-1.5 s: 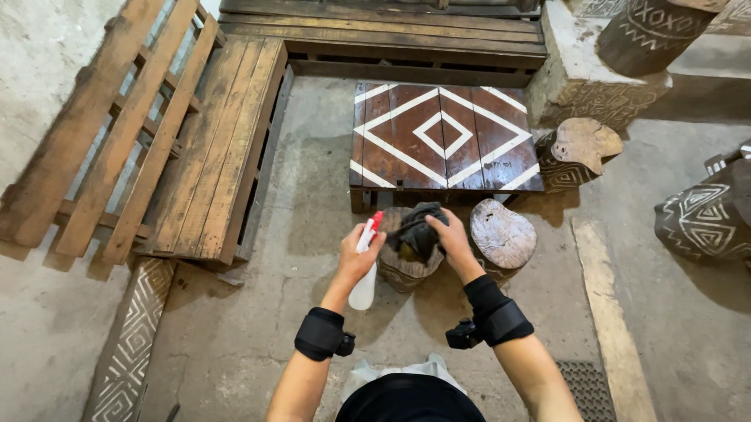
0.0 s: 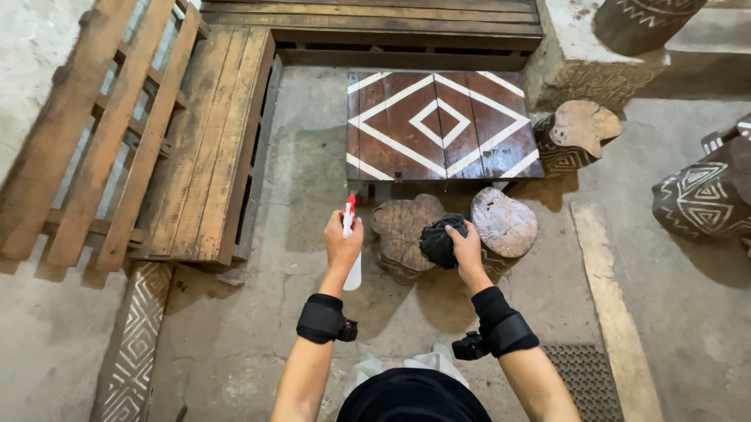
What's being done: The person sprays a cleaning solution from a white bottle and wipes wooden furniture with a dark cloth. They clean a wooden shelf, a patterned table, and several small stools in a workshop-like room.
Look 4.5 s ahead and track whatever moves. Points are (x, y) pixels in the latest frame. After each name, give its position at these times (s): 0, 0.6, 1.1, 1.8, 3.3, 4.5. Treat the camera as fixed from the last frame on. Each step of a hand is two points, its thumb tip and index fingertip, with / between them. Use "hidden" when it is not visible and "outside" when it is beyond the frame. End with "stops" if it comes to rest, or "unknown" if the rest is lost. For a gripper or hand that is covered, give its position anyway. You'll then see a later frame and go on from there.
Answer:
white spray bottle with red nozzle: (351, 244) (367, 250) (373, 193) (358, 123) (343, 117) (374, 118)
dark cleaning cloth: (441, 240) (431, 244) (438, 185) (413, 140) (395, 135) (408, 147)
left hand: (360, 219)/(351, 216) (383, 230)/(374, 217) (383, 180)/(374, 170) (363, 120)/(360, 117) (350, 117)/(347, 115) (380, 120)/(377, 117)
right hand: (449, 226)/(457, 217) (439, 230)/(449, 221) (444, 176)/(450, 172) (417, 134)/(427, 134) (386, 145)/(390, 135) (402, 152)/(406, 144)

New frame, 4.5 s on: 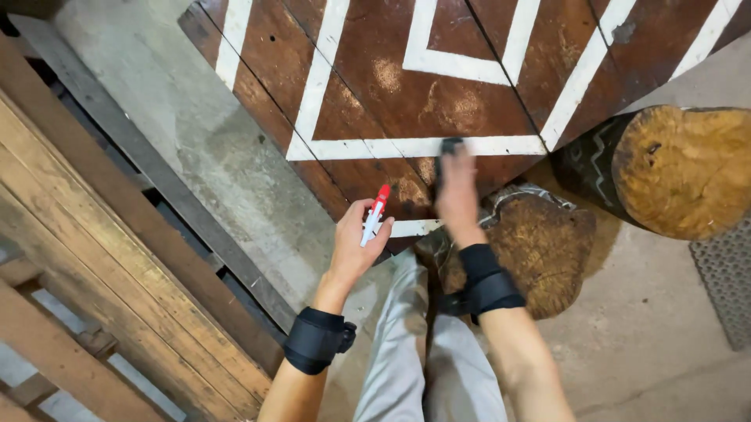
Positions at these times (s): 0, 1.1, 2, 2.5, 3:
white spray bottle with red nozzle: (373, 220) (361, 221) (330, 208) (305, 204) (321, 214)
dark cleaning cloth: (449, 162) (455, 173) (419, 129) (395, 158) (382, 178)
left hand: (390, 219)/(375, 203) (379, 212)/(366, 199) (342, 194)/(329, 185) (316, 189)/(302, 183) (332, 198)/(318, 192)
right hand: (444, 182)/(441, 158) (467, 195)/(451, 172) (426, 154)/(411, 129) (413, 173)/(399, 161) (412, 192)/(391, 185)

